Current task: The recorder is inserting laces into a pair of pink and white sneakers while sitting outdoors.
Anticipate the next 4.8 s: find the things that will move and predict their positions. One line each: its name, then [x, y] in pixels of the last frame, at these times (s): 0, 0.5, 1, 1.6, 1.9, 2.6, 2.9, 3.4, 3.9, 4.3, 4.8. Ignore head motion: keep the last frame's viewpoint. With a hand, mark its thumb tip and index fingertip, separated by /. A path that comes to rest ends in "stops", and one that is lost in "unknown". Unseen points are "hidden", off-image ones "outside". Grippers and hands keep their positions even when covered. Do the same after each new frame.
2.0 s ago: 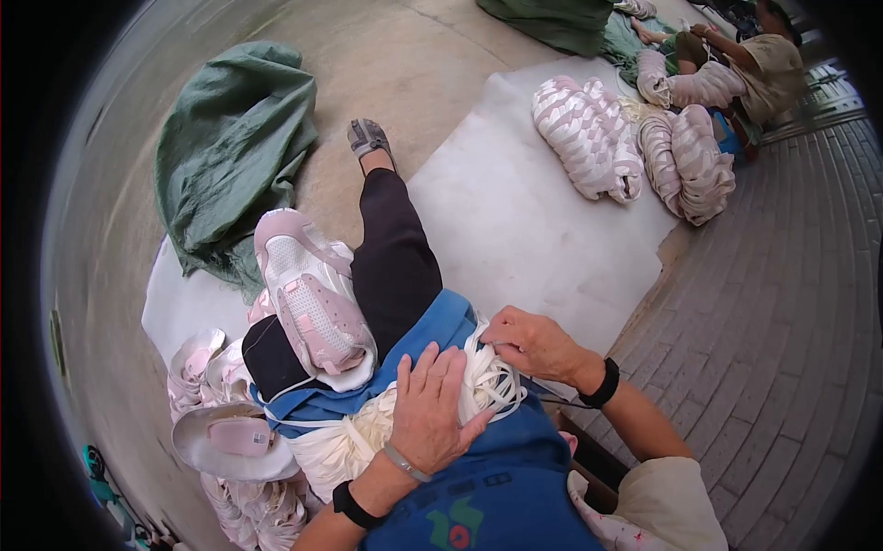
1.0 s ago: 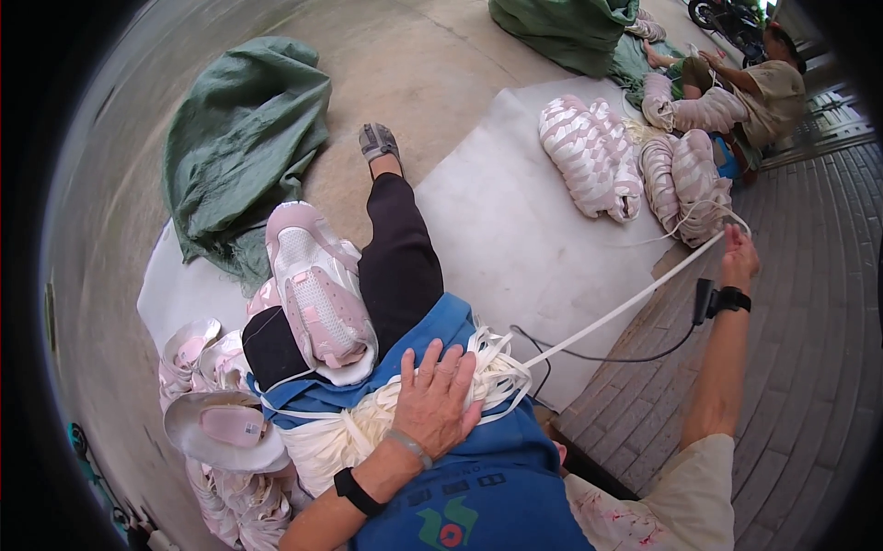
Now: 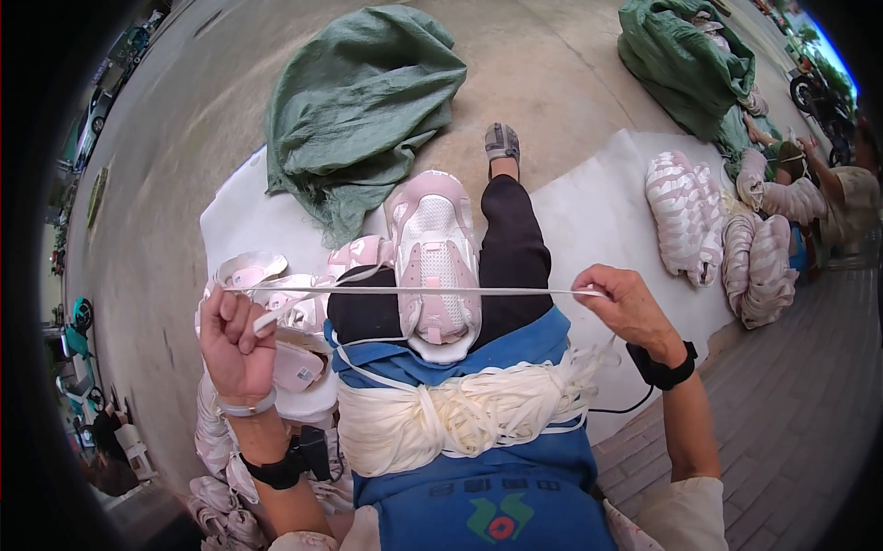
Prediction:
white shoelace: [407, 291] [476, 275] [441, 339] [446, 344] [435, 352] [404, 359] [416, 332] [404, 365] [438, 348] [455, 343] [458, 341]
left hand: [223, 284]/[230, 316] [289, 344]/[302, 383] [331, 394]/[324, 407] [360, 317]/[350, 319] [355, 323]/[347, 328] [364, 349]/[362, 347] [409, 372]/[409, 365] [390, 330]/[404, 329] [349, 296]/[360, 281] [423, 263]/[420, 247] [436, 254]/[432, 246]
right hand: [584, 296]/[583, 295] [688, 224]/[658, 220] [521, 342]/[523, 322] [524, 314]/[517, 292] [468, 357]/[463, 346] [432, 314]/[442, 332] [404, 344]/[411, 349] [418, 359]/[428, 340] [480, 286]/[491, 279] [464, 252]/[466, 248] [463, 254]/[466, 249]

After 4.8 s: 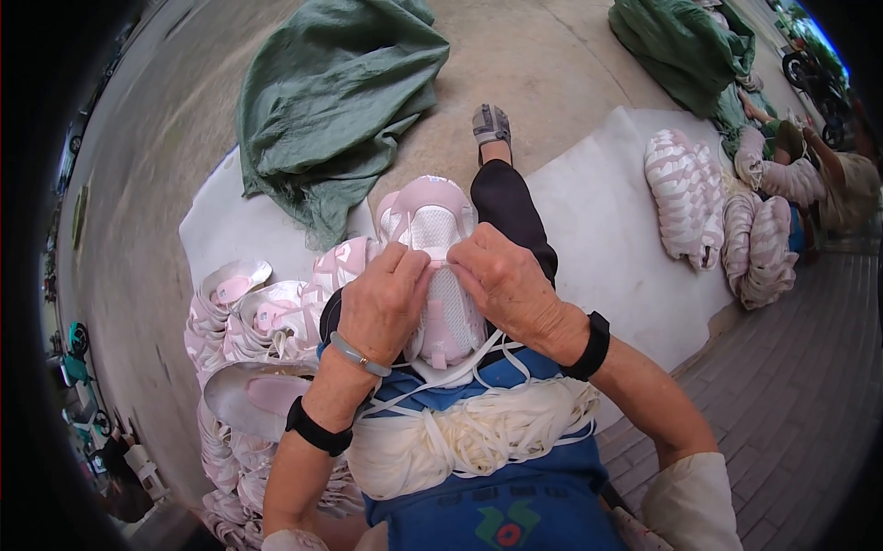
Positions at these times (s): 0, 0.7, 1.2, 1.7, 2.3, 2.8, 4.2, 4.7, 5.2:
white shoelace: [462, 368] [456, 373] [454, 374] [449, 375] [451, 374] [484, 339] hidden [380, 323] [361, 331]
left hand: [429, 271]/[424, 263] [424, 268]/[421, 262] [423, 268]/[422, 262] [416, 273]/[408, 264] [404, 272]/[398, 264] [353, 266]/[363, 251] unknown
right hand: [461, 268]/[464, 263] [465, 274]/[460, 266] [457, 271]/[456, 266] [451, 275]/[439, 263] [450, 268]/[446, 255] [396, 394]/[404, 392] [488, 342]/[495, 334] [438, 404]/[433, 363] [441, 364]/[430, 346]

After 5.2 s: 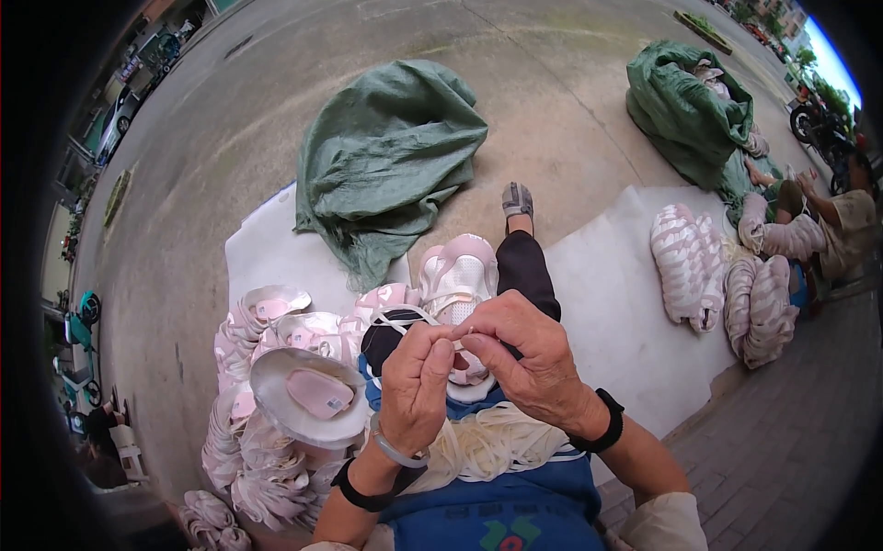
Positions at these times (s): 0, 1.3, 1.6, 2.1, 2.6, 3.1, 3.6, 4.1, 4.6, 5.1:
white shoelace: [421, 314] [456, 317] [458, 302] [472, 299] [464, 303] [462, 301] [463, 300] [472, 298] [476, 301] [480, 298]
left hand: [447, 342]/[462, 335] [409, 360]/[409, 338] [179, 394]/[176, 377] [425, 347]/[423, 350] [431, 316]/[428, 318] [435, 299]/[430, 298] [437, 300]/[431, 303] [446, 319]/[442, 292] [456, 323]/[445, 283] [467, 320]/[449, 281]
right hand: [471, 342]/[466, 326] [605, 284]/[567, 293] [814, 288]/[804, 276] [521, 313]/[519, 310] [495, 307]/[499, 308] [494, 299]/[497, 302] [492, 298]/[502, 307] [483, 329]/[500, 301] [495, 324]/[490, 302] [497, 326]/[490, 304]

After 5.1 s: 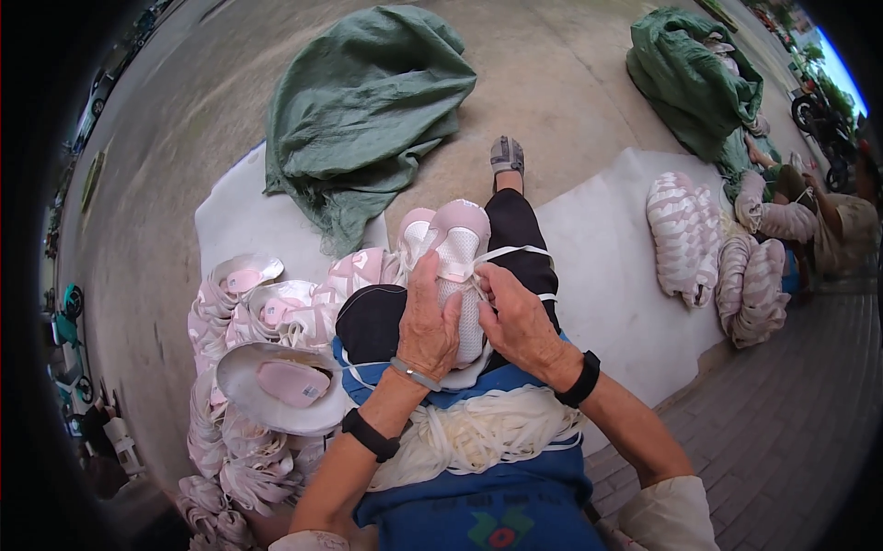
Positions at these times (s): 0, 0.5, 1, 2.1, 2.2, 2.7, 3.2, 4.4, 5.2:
white shoelace: [469, 273] [467, 274] [467, 276] [440, 275] [437, 280] [447, 336] [488, 350] [452, 351] [399, 372]
left hand: [453, 297]/[433, 253] [430, 307]/[426, 264] [424, 302]/[414, 265] [418, 293]/[416, 269] [415, 298]/[407, 291] [474, 393]/[485, 404] [472, 463]/[483, 457] [419, 272]/[415, 276] [419, 307]/[435, 318]
right hand: [488, 304]/[481, 279] [475, 303]/[472, 294] [424, 359]/[424, 346] [437, 303]/[449, 304] [433, 366]/[454, 367] [506, 359]/[490, 386] [506, 438]/[498, 451] [432, 445]/[440, 443] [416, 478]/[424, 469]

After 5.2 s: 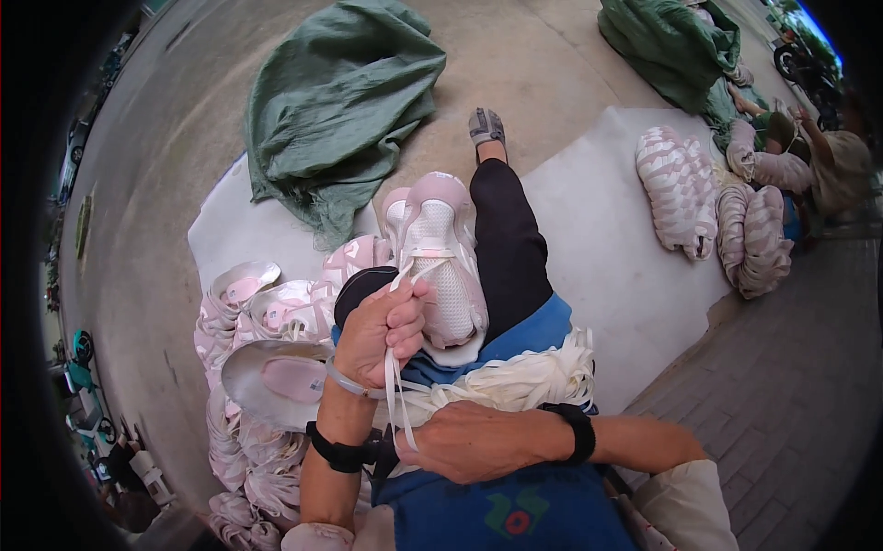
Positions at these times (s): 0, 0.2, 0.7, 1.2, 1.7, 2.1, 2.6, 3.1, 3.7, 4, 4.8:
white shoelace: [393, 351] [370, 351] [343, 345] [353, 334] [408, 360] [456, 334] [428, 266] [443, 260] stops
left hand: [407, 284]/[424, 292] [354, 282]/[369, 287] [266, 282]/[272, 281] [232, 289]/[238, 291] [376, 441]/[395, 463] [457, 449]/[467, 460] [189, 405]/[197, 417] [141, 417]/[137, 390] [401, 303]/[400, 305] [388, 281]/[386, 281] [402, 268]/[401, 279]
right hand: [423, 458]/[430, 449] [427, 466]/[439, 451] [507, 391]/[498, 408] [516, 337]/[505, 360] [448, 361]/[438, 341] [437, 301]/[411, 318] [557, 252]/[550, 262] [581, 211]/[583, 212] [492, 345]/[498, 336] [527, 302]/[530, 299] [506, 303]/[505, 296]

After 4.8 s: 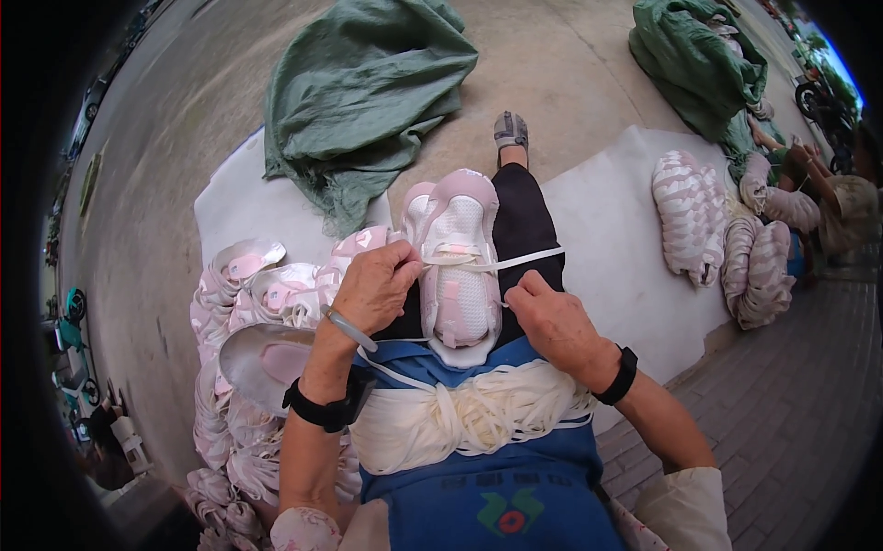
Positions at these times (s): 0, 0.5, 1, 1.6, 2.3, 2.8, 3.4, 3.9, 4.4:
white shoelace: [462, 264] [462, 258] [458, 259] [459, 259] [460, 257] [478, 257] [441, 265] [437, 264] [443, 285]
left hand: [419, 265]/[417, 275] [429, 253]/[422, 259] [424, 261]/[422, 264] [422, 286]/[423, 255] [435, 272]/[443, 258] [447, 282]/[453, 271] [439, 335]/[444, 321] [467, 335]/[462, 305] [349, 282]/[370, 283]
right hand: [519, 311]/[518, 304] [506, 262]/[509, 262] [498, 266]/[501, 264] [492, 291]/[499, 272] [486, 287]/[481, 273] [464, 368]/[466, 359] [459, 351]/[451, 336] [474, 330]/[460, 303] [467, 368]/[458, 366]

